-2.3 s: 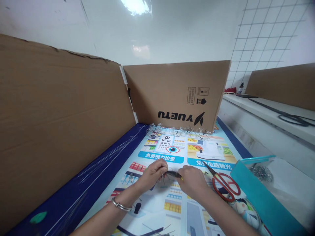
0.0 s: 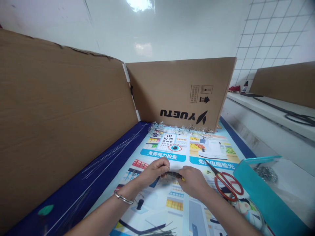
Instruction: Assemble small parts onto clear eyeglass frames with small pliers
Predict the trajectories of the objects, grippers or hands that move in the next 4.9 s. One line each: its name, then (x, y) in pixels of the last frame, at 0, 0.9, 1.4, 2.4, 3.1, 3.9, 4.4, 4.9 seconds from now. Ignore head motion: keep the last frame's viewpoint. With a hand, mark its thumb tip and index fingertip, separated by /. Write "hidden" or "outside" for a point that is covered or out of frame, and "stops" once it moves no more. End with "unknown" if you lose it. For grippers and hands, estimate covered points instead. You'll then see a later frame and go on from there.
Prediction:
small pliers with yellow-black handles: (179, 176) (179, 175) (179, 170) (181, 169) (179, 170) (179, 170) (182, 167) (178, 170)
small clear frame piece with wire: (166, 177) (166, 177) (163, 169) (167, 173) (167, 175) (168, 174) (162, 173) (166, 173)
left hand: (170, 167)/(167, 170) (169, 167)/(167, 169) (158, 155)/(159, 159) (166, 161)/(165, 165) (166, 162)/(166, 167) (169, 165)/(168, 168) (163, 158)/(164, 162) (164, 161)/(165, 164)
right hand: (180, 178)/(180, 179) (179, 178)/(180, 179) (176, 171)/(175, 171) (175, 170)/(176, 171) (174, 171)/(173, 171) (174, 173)/(175, 173) (177, 168)/(178, 171) (174, 172)/(176, 176)

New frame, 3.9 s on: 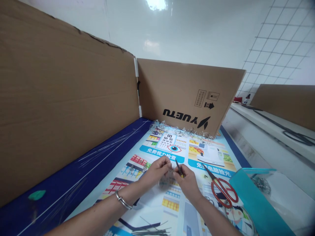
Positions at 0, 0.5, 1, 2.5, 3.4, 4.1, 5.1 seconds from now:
left hand: (171, 165)/(171, 167) (166, 157)/(167, 161) (167, 160)/(168, 163) (166, 160)/(167, 165) (166, 163)/(168, 165) stops

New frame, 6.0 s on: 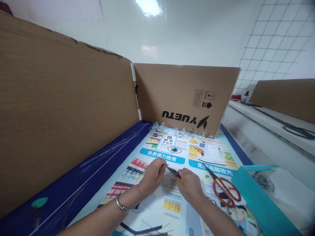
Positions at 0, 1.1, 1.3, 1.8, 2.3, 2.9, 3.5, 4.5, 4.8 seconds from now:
left hand: (165, 166)/(167, 167) (165, 166)/(166, 167) (165, 166)/(167, 168) (166, 169)/(168, 170) (165, 167)/(167, 169) (167, 164)/(168, 167) (165, 160)/(166, 164) (163, 157)/(162, 160) (162, 156)/(161, 161)

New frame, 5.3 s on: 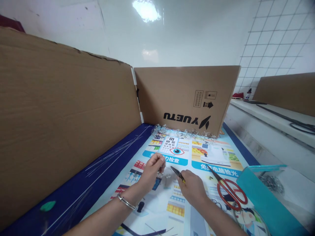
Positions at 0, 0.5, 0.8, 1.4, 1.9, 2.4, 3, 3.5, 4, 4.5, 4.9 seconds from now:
small pliers with yellow-black handles: (180, 175) (180, 175) (179, 175) (179, 175) (179, 175) (178, 176) (178, 176) (176, 175) (168, 180) (168, 178) (166, 176)
small clear frame piece with wire: (162, 174) (165, 173) (168, 174) (168, 176) (167, 176) (166, 175) (159, 169) (142, 150) (134, 149) (127, 145) (129, 148)
left hand: (164, 158)/(164, 162) (165, 161)/(165, 164) (167, 164)/(167, 166) (168, 166)/(168, 168) (167, 165)/(168, 168) (167, 166)/(169, 169) (157, 156)/(159, 158) (139, 142)/(140, 144) (131, 139)/(132, 142) (124, 134)/(125, 139) (130, 137)/(130, 140)
right hand: (180, 177)/(182, 180) (181, 177)/(182, 179) (181, 178)/(181, 179) (184, 179)/(183, 178) (185, 179)/(182, 179) (184, 180)/(182, 181) (179, 178)/(180, 178) (173, 178)/(175, 174) (167, 184)/(169, 178) (165, 180)/(169, 178) (164, 178)/(167, 173)

